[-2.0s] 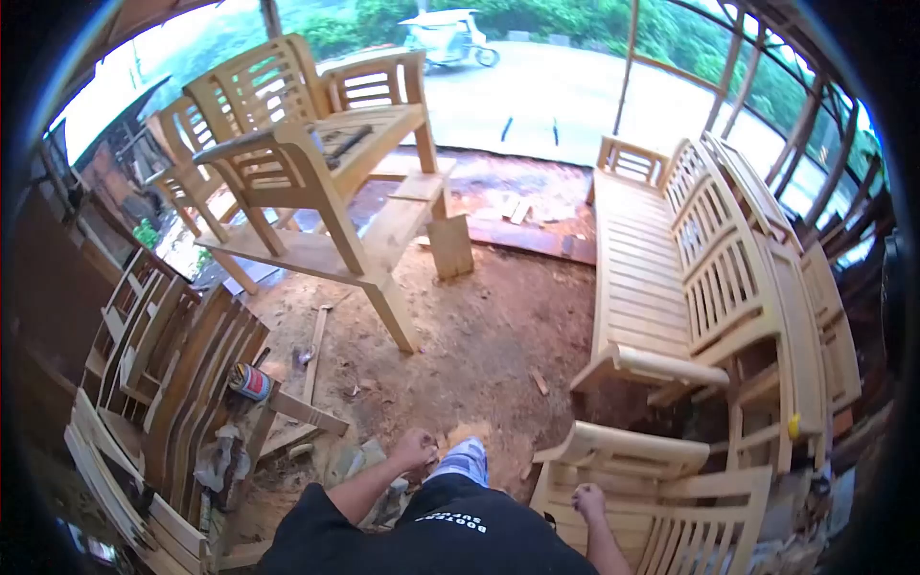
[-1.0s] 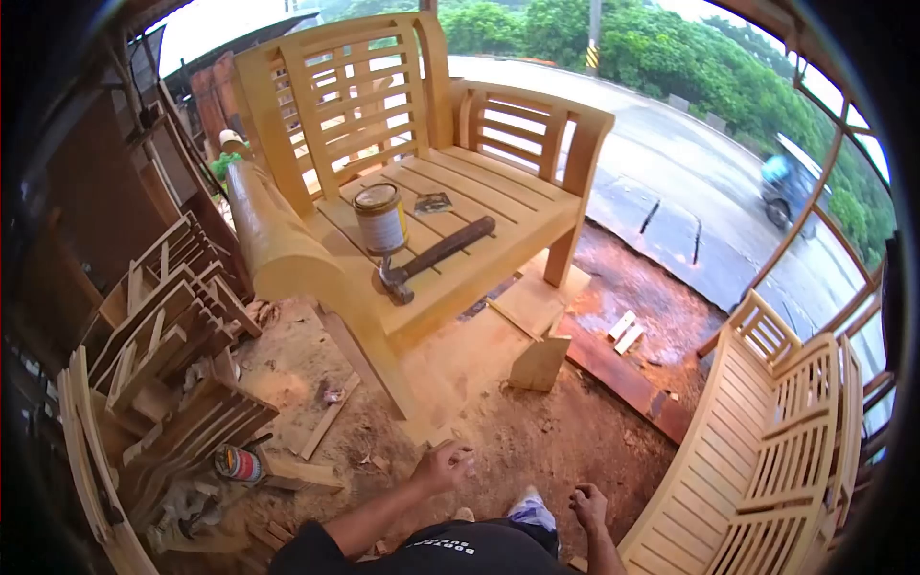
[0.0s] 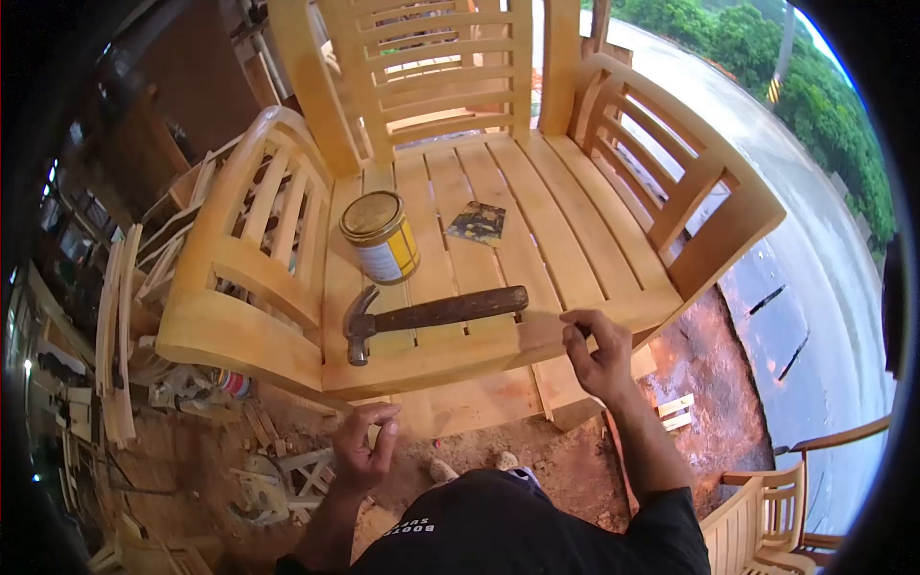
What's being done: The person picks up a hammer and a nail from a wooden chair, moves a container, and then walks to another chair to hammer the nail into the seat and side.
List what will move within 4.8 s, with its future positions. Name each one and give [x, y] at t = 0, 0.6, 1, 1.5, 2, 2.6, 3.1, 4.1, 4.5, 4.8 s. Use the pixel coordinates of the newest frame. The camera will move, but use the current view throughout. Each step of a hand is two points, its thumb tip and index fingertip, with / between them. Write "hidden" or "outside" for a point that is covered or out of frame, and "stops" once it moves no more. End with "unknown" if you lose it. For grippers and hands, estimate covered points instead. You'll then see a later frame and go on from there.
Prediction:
claw hammer with wooden handle: [428, 313] [409, 318] [408, 316] [614, 295] [608, 396] [583, 438] [579, 449] stops
metal nail: hidden hidden hidden [390, 315] [413, 309] [457, 348] [357, 276] hidden hidden hidden
yellow tin can: [381, 239] [381, 239] [381, 239] [381, 239] [381, 239] [381, 239] [381, 239] [310, 176] [373, 232] [400, 261]
left hand: [392, 425]/[391, 413] [382, 422]/[379, 411] [378, 417]/[376, 406] [374, 359]/[373, 352] [402, 313]/[400, 307] [452, 345]/[460, 331] [361, 274]/[370, 268] [332, 167]/[253, 108] [396, 227]/[321, 166] [426, 264]/[350, 215]
right hand: [568, 329]/[566, 319] [455, 327]/[453, 296] [455, 320]/[453, 292] [589, 301]/[595, 278] [588, 408]/[595, 386] [574, 452]/[576, 440] [572, 458]/[577, 451] [574, 451]/[578, 448] [567, 453]/[571, 447] [570, 459]/[573, 454]

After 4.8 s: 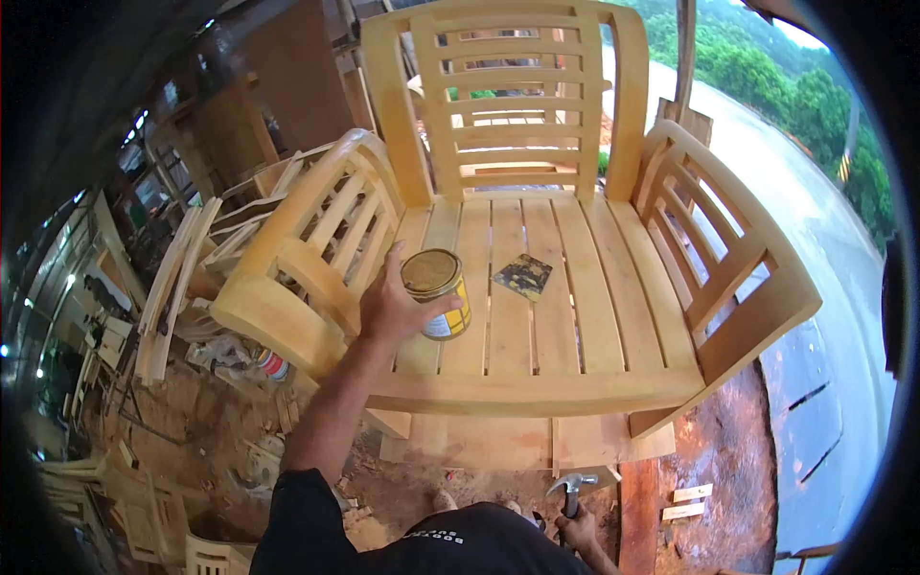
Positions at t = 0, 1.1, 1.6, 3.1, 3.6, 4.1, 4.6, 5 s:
claw hammer with wooden handle: [571, 506] [300, 507] [283, 534] [202, 523] [190, 554] [175, 542] [182, 562] [182, 563]
left hand: [457, 303]/[403, 246] outside outside outside outside [275, 536]/[278, 534] [232, 505]/[238, 501] [247, 478]/[249, 472]
right hand: [559, 518]/[565, 514] [310, 527]/[308, 522] [300, 552]/[299, 546] [211, 527]/[213, 523] [191, 549]/[193, 545] [176, 540]/[178, 539] [177, 553]/[179, 555] [178, 553]/[179, 555]

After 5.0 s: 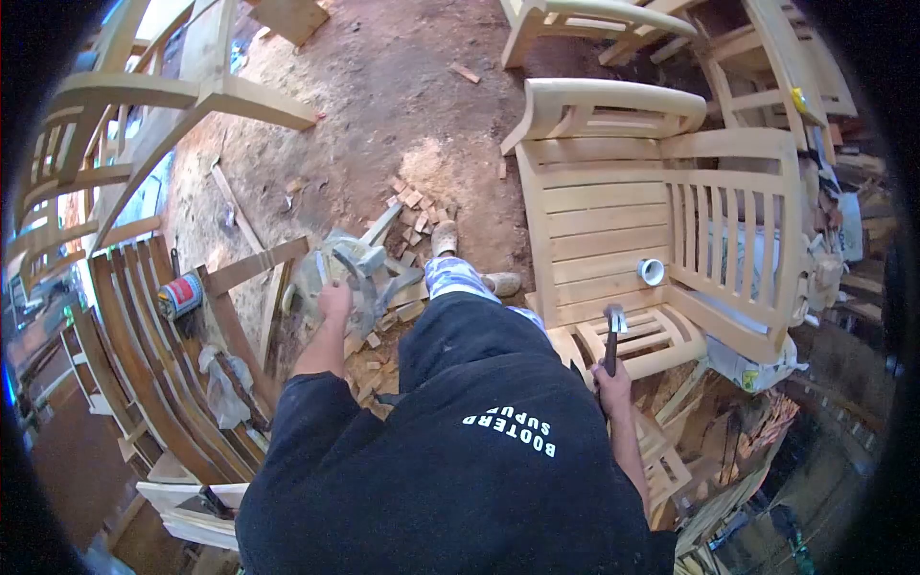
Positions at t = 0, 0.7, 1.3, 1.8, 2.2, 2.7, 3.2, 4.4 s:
claw hammer with wooden handle: [611, 349] [580, 309] [556, 275] [570, 235] [564, 208] [494, 192] [442, 192] [505, 278]
small gray wooden stool: [349, 280] [368, 283] [366, 283] [345, 266] [301, 219] [273, 179] [264, 205] [248, 182]
left hand: [342, 282]/[339, 289] [359, 277]/[372, 277] [355, 270]/[372, 267] [298, 251]/[316, 255] [251, 206]/[265, 213] [217, 160]/[223, 170] [229, 206]/[231, 212] [298, 180]/[296, 187]
right hand: [594, 366]/[599, 366] [565, 326]/[572, 326] [543, 294]/[555, 291] [560, 250]/[567, 246] [552, 222]/[559, 220] [477, 203]/[488, 203] [420, 204]/[449, 205] [490, 272]/[491, 285]

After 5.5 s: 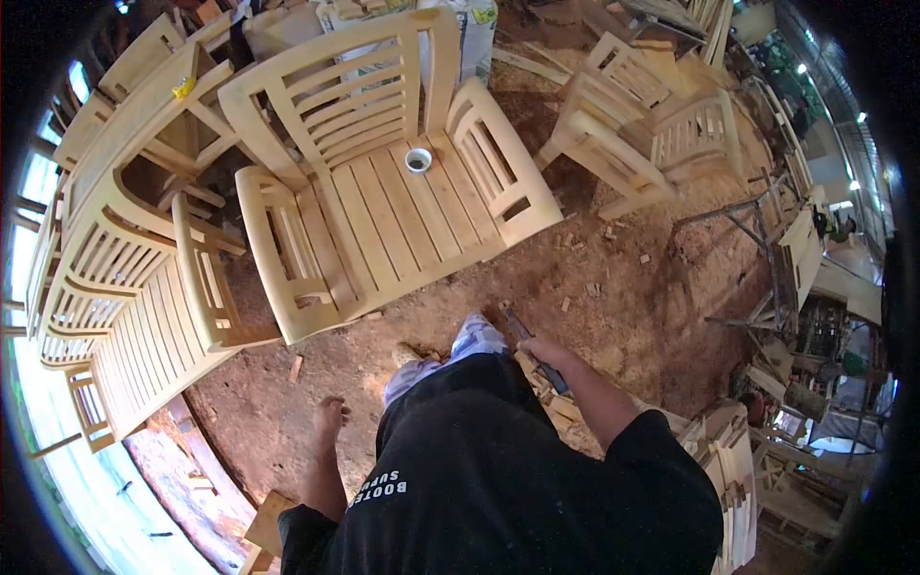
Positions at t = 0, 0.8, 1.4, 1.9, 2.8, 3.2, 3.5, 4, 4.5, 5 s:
claw hammer with wooden handle: [532, 349] [507, 277] [479, 228] [480, 229] [477, 234] [480, 234] [483, 230] [491, 225] [482, 231] [480, 232]
left hand: [338, 401]/[343, 399] [469, 332]/[463, 340] [452, 291]/[449, 292] [439, 215]/[432, 214] [434, 230]/[429, 227] [448, 257]/[445, 258] [464, 266]/[459, 264] [480, 242]/[478, 235] [440, 281]/[435, 280] [421, 284]/[415, 284]
right hand: [518, 347]/[523, 355] [500, 289]/[507, 290] [473, 241]/[474, 235] [475, 241]/[474, 236] [473, 243]/[472, 239] [476, 242]/[474, 238] [477, 237]/[476, 233] [486, 235]/[484, 230] [479, 238]/[476, 234] [477, 240]/[474, 235]

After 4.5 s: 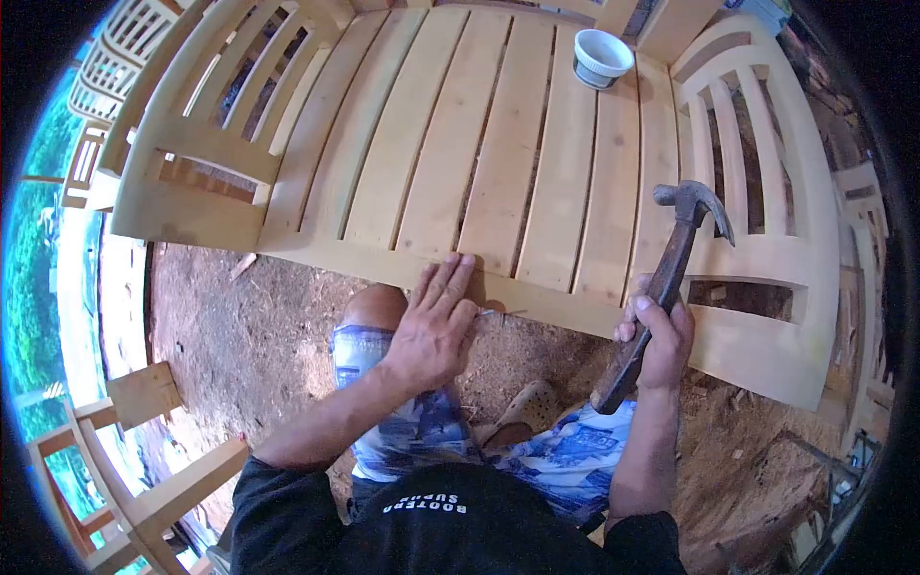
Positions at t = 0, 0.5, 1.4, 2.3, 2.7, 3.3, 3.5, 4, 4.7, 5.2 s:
claw hammer with wooden handle: [660, 287] [653, 283] [618, 283] [616, 270] [617, 269] [617, 269] [617, 269] [618, 267] [308, 268] [269, 257]
left hand: [476, 320]/[464, 309] [426, 293]/[416, 284] [403, 353]/[409, 349] [276, 264]/[271, 253] [262, 232]/[257, 224] [265, 226]/[258, 222] stops
right hand: [644, 299]/[640, 281] [632, 299]/[631, 280] [600, 293]/[597, 277] [599, 282]/[596, 269] [599, 283]/[597, 270] [599, 281]/[596, 269] [599, 280]/[596, 269] [599, 280]/[596, 269] [307, 301]/[326, 269] [265, 273]/[284, 251]

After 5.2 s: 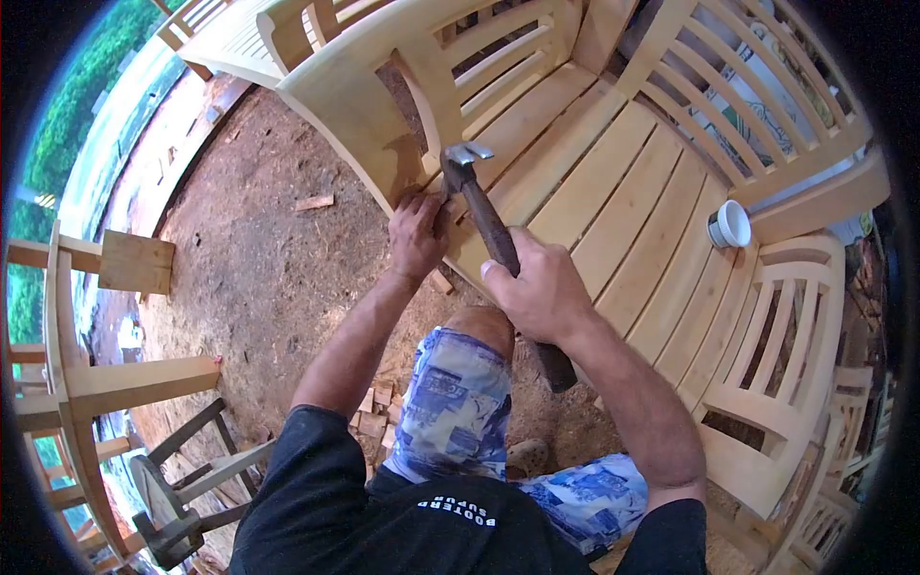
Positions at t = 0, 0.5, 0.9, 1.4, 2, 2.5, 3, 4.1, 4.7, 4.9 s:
claw hammer with wooden handle: [497, 252] [513, 249] [601, 320] [592, 335] [569, 270] [571, 302] [600, 374] [613, 280] [614, 354] [620, 379]
left hand: [445, 209]/[443, 199] [443, 211]/[442, 197] [464, 213]/[457, 204] [468, 219]/[459, 210] [462, 232]/[468, 214] [460, 228]/[462, 212] [486, 236]/[481, 225] [495, 244]/[492, 232] [504, 245]/[499, 237] [511, 252]/[509, 242]
right hand: [491, 263]/[510, 254] [506, 265]/[523, 253] [587, 344]/[589, 337] [576, 362]/[580, 354] [555, 323]/[568, 281] [558, 334]/[565, 316] [583, 396]/[586, 387] [579, 355]/[600, 298] [596, 379]/[601, 374] [604, 397]/[607, 393]

